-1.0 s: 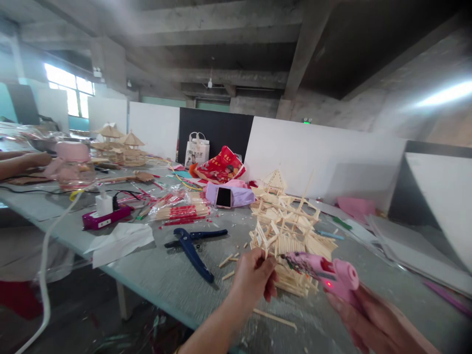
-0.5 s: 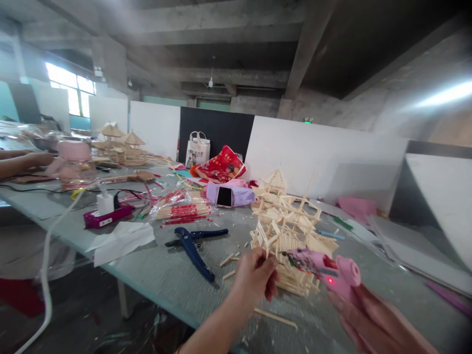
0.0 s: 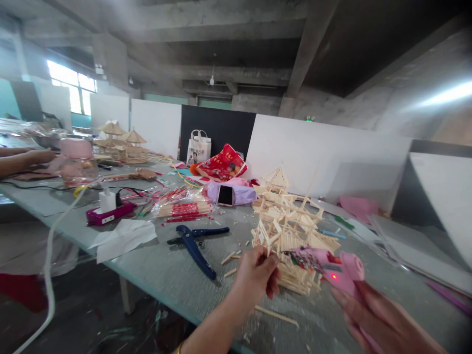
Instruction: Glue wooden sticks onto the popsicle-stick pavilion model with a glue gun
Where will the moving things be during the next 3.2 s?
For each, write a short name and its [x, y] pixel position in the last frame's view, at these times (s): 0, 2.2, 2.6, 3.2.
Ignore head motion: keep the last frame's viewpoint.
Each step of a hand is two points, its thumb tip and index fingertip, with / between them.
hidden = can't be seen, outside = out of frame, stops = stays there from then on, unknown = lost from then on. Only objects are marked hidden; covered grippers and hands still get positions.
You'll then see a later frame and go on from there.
pink hot glue gun: [336, 267] [358, 259] [345, 263] [346, 263]
short wooden stick: [268, 250] [251, 254] [273, 247] [279, 244]
left hand: [281, 255]/[277, 265] [259, 246]/[251, 257] [283, 253]/[274, 249] [287, 247]/[276, 244]
right hand: [333, 300]/[349, 329] [364, 262]/[366, 268] [356, 275]/[354, 271] [356, 274]/[353, 272]

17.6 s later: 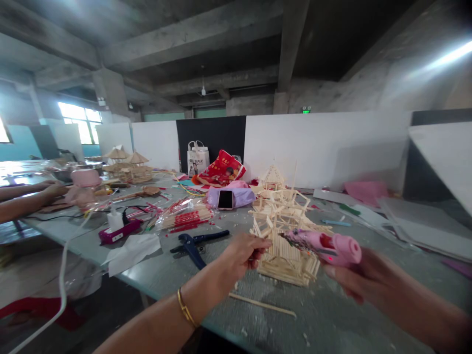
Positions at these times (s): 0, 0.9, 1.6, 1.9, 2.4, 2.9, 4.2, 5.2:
pink hot glue gun: [332, 247] [312, 236] [313, 233] [310, 234] [306, 232] [305, 231] [306, 231] [315, 224]
right hand: [326, 266]/[327, 269] [312, 252]/[334, 274] [312, 251]/[334, 270] [310, 250]/[329, 269] [305, 247]/[318, 255] [305, 248]/[334, 272] [303, 249]/[338, 278] [310, 242]/[344, 270]

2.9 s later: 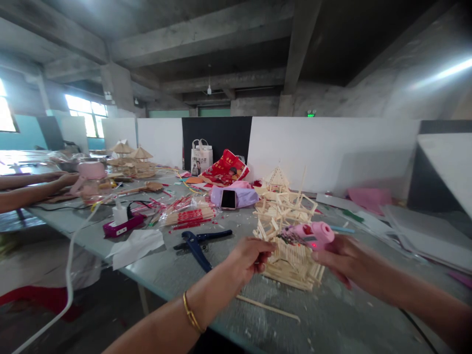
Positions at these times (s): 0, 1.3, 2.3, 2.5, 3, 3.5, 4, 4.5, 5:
pink hot glue gun: [314, 235] [315, 235] [325, 229] [327, 229] [330, 226] [332, 227] stops
right hand: [313, 252]/[344, 277] [311, 253]/[347, 284] [320, 246]/[355, 277] [321, 247]/[358, 279] [324, 245]/[359, 278] unknown

